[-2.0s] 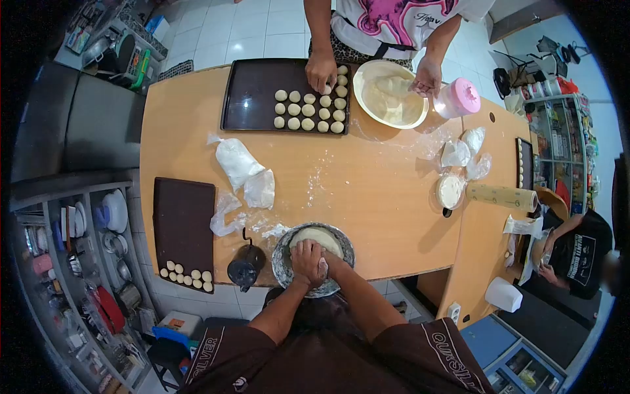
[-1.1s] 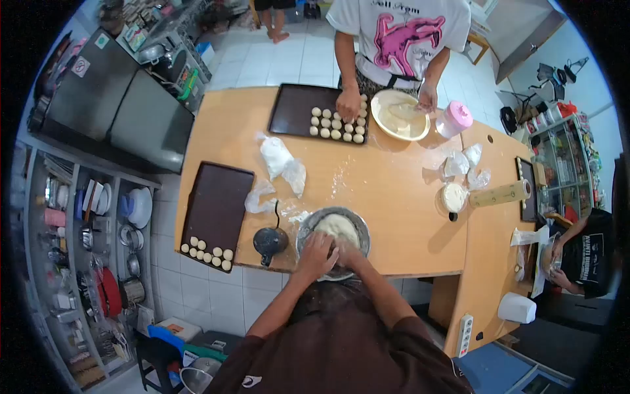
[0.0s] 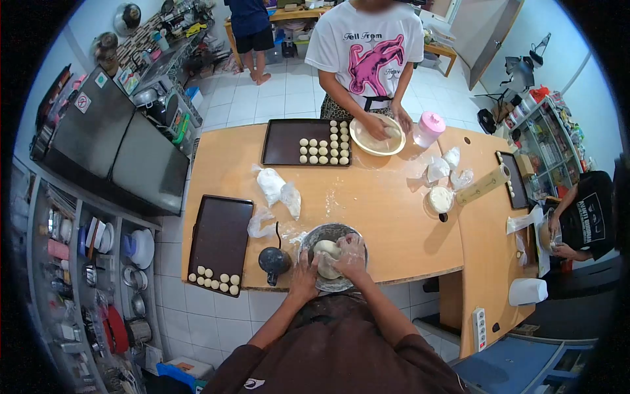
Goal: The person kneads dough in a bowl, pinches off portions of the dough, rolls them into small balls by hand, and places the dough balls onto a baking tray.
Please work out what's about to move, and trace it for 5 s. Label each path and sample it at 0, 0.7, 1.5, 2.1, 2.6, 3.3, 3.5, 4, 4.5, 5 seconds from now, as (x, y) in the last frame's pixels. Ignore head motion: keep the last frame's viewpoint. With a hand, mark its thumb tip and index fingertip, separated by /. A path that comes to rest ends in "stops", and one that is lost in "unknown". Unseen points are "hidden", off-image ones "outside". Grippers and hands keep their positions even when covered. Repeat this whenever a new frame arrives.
large lump of dough: (329, 257) (333, 266) (332, 259) (327, 262) (329, 271) (334, 274) (332, 272) (328, 270) (325, 263) (335, 254)
left hand: (316, 285)/(317, 253) (316, 283)/(316, 258) (316, 279)/(313, 263) (316, 289)/(316, 264) (312, 287)/(318, 269) (313, 287)/(315, 268) (312, 285)/(314, 265) (312, 284)/(315, 262) stops
right hand: (326, 257)/(339, 242) (325, 262)/(332, 258) (317, 245)/(326, 246) (321, 254)/(328, 248) (327, 256)/(331, 248) (324, 270)/(320, 257) (323, 263)/(318, 252) (321, 258)/(315, 247) (317, 274)/(324, 247) (331, 264)/(341, 248)

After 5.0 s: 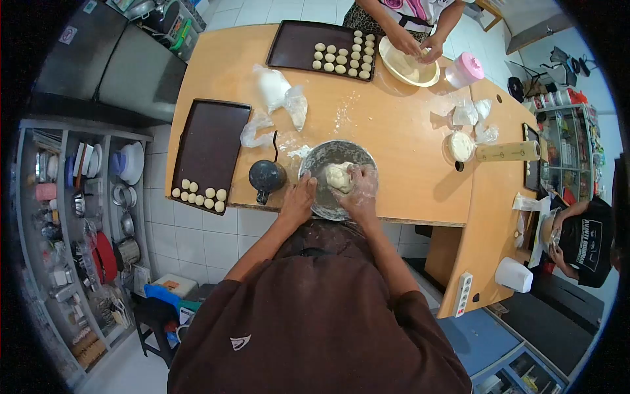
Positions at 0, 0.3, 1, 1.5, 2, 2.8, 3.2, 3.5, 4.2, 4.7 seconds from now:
large lump of dough: (340, 178) (325, 181) (326, 174) (334, 174) (327, 173) (347, 180) (349, 190) (347, 188) (349, 193) (346, 188)
left hand: (305, 200)/(313, 180) (307, 202)/(312, 181) (314, 203)/(320, 177) (312, 205)/(322, 180) (318, 211)/(320, 181) (343, 204)/(322, 178) (356, 187)/(351, 174) (358, 187)/(348, 178) (358, 204)/(334, 151) (361, 197)/(350, 171)
right hand: (332, 190)/(348, 173) (326, 193)/(338, 182) (322, 169)/(331, 160) (339, 172)/(348, 150) (332, 189)/(338, 159) (346, 182)/(345, 169) (352, 202)/(364, 173) (371, 182)/(386, 163) (368, 159)/(354, 162) (369, 155)/(372, 141)

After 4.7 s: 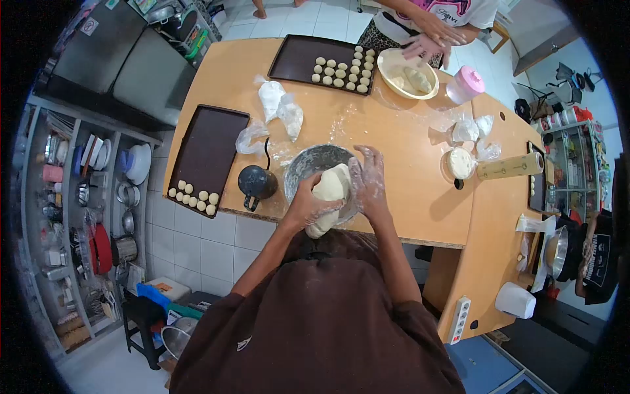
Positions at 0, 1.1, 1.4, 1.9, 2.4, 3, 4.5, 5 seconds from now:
large lump of dough: (329, 195) (335, 191) (330, 187) (327, 183) (328, 185) (325, 184) (321, 185) (321, 188)
left hand: (344, 205)/(335, 178) (346, 198)/(343, 165) (344, 185)/(340, 162) (341, 181)/(341, 171) (343, 172)/(333, 177) (340, 181)/(338, 161) (327, 184)/(325, 171) (329, 183)/(330, 171)
right hand: (353, 161)/(359, 148) (342, 188)/(339, 173) (338, 188)/(339, 177) (342, 186)/(351, 165) (343, 191)/(349, 173) (330, 185)/(327, 175) (321, 186)/(326, 169) (324, 188)/(326, 176)

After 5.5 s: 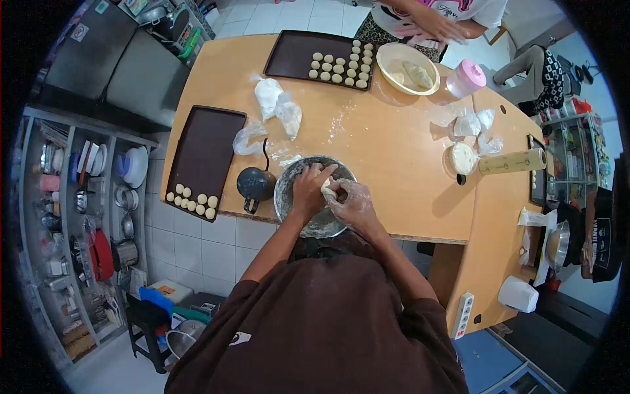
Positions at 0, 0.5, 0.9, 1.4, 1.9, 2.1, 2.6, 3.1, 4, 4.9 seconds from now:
large lump of dough: (321, 190) (322, 190) (322, 186) (321, 192) (320, 189) (309, 183) stops
small dough portion: hidden (337, 195) (363, 180) (365, 201) (378, 210) (366, 210) (317, 203) hidden hidden hidden
left hand: (335, 186)/(334, 166) (333, 192)/(330, 173) (334, 190)/(329, 171) (327, 193)/(326, 173) (333, 201)/(320, 175) (341, 200)/(336, 186) (305, 169)/(346, 173) (276, 172)/(336, 162) (246, 207)/(280, 161) (298, 179)/(342, 177)
right hand: (329, 195)/(331, 190) (335, 200)/(334, 191) (361, 191)/(363, 175) (372, 195)/(363, 193) (365, 201)/(365, 214) (361, 201)/(358, 210) (309, 228)/(314, 203) (283, 198)/(299, 142) (268, 240)/(275, 189) (282, 205)/(297, 149)

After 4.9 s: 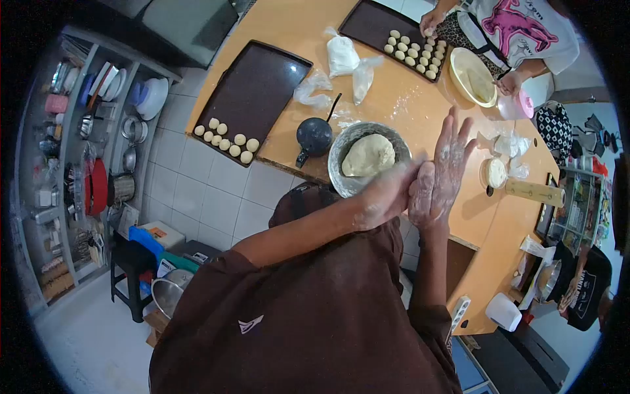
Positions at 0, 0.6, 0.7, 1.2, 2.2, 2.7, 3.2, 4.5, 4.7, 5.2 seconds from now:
left hand: (420, 147)/(446, 159) (427, 137)/(449, 141) (425, 135)/(444, 145) (423, 131)/(450, 132) (431, 143)/(446, 155) (418, 150)/(438, 152) (351, 129)/(389, 126) (254, 155)/(257, 159) (256, 152)/(256, 156) (212, 130)/(195, 125)
right hand: (407, 168)/(436, 120) (382, 168)/(409, 117) (413, 161)/(438, 114) (379, 190)/(398, 141) (401, 176)/(421, 126) (402, 156)/(405, 124) (367, 150)/(363, 133) (307, 159)/(311, 161) stops

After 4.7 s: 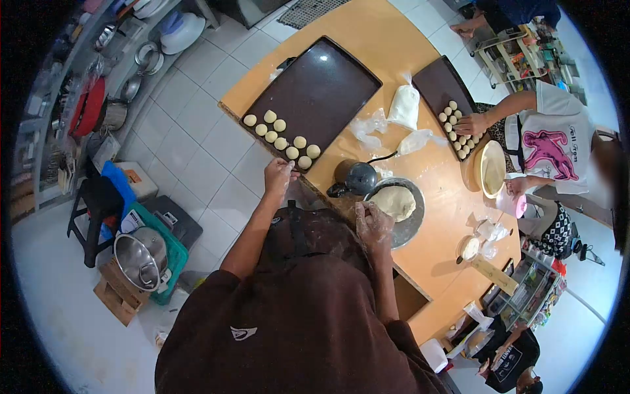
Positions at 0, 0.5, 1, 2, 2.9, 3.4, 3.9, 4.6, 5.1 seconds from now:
dark baking tray with about ten dough balls: (313, 100) (313, 101) (327, 106) (336, 110) (331, 111) stops
empty clear plastic bag: (368, 128) (368, 128) (368, 128) (368, 128) (385, 139) (474, 148) (468, 263) (473, 276) (473, 276)
left hand: (292, 161)/(290, 164) (259, 120)/(243, 106) (276, 96)/(276, 89) (297, 122)/(290, 107) (378, 136)/(369, 126) (448, 141)/(444, 140) (446, 270)/(445, 259) (401, 225)/(410, 225) (410, 226)/(416, 226)
right hand: (359, 206)/(360, 206) (359, 208)/(360, 208) (368, 212)/(369, 212) (375, 216)/(376, 211) (386, 257)/(388, 255) (395, 249)/(397, 247) (387, 253)/(391, 243) (401, 242)/(421, 222) (412, 243)/(427, 231)

